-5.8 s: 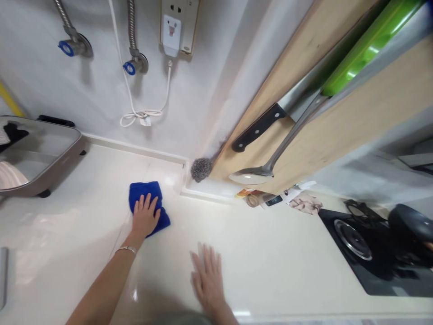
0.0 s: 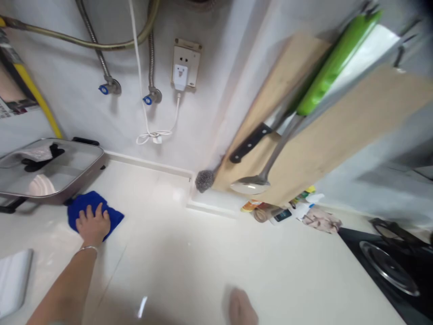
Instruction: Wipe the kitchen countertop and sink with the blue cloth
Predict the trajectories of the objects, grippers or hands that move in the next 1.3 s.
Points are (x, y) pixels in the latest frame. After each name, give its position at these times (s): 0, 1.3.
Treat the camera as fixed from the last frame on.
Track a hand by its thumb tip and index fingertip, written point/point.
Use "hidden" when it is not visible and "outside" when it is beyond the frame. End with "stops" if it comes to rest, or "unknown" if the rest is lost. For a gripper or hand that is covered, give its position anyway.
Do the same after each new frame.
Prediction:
blue cloth: (93, 215) (242, 284)
left hand: (107, 210)/(100, 205) (198, 275)/(197, 266)

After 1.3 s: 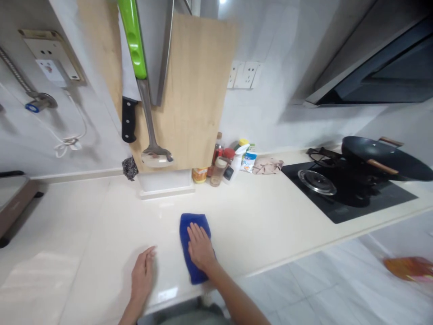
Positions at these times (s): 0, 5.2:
blue cloth: (196, 246) (245, 200)
right hand: (188, 244)/(186, 228) (239, 204)/(237, 191)

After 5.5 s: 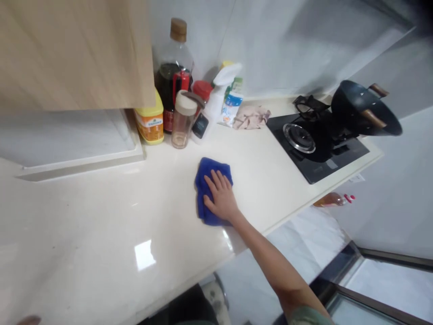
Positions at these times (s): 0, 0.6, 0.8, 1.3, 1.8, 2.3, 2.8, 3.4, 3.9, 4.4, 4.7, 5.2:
blue cloth: (214, 190) (216, 206) (221, 230) (136, 315) (86, 263) (203, 214) (192, 279) (127, 222) (208, 204) (159, 272) outside outside
right hand: (205, 198)/(205, 179) (205, 206)/(204, 189) (208, 232)/(204, 213) outside/(109, 307) (57, 275)/(52, 259) (193, 210)/(195, 199) (180, 283)/(172, 267) (102, 225)/(106, 211) (197, 200)/(197, 188) (158, 275)/(145, 268) outside outside

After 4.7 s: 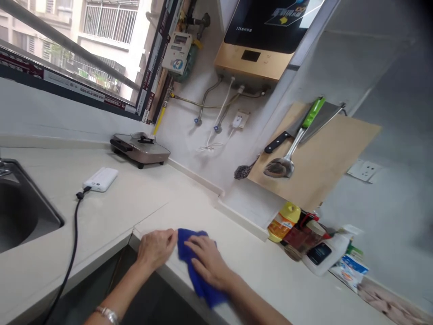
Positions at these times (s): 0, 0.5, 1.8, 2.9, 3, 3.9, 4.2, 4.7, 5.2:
blue cloth: (201, 265) (181, 214) (161, 228) (205, 204) (206, 211) (148, 203) (160, 187) (202, 199) (209, 249)
left hand: (175, 231)/(171, 242) (175, 233)/(172, 245) (143, 213)/(135, 225) stops
right hand: (192, 262)/(185, 244) (172, 208)/(171, 200) (152, 232)/(143, 219) (200, 200)/(202, 196) (200, 205)/(203, 200) (142, 204)/(136, 195) (154, 185)/(153, 180) (196, 194)/(199, 191) (199, 250)/(196, 232)

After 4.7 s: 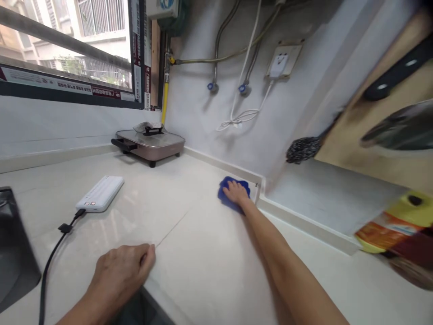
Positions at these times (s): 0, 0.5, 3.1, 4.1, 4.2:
blue cloth: (233, 193) (264, 292) outside hidden hidden
left hand: (149, 247)/(142, 270) (151, 251)/(147, 260) unknown
right hand: (224, 188)/(228, 182) (247, 297)/(235, 258) outside unknown

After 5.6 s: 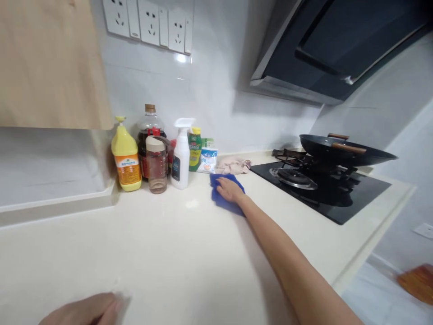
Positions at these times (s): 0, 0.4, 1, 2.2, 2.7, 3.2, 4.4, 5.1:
blue cloth: (228, 192) (261, 191) (310, 230) outside outside (151, 235) outside outside
right hand: (217, 187)/(216, 181) (251, 185)/(250, 180) (294, 218)/(293, 209) outside outside (133, 229)/(139, 215) outside outside

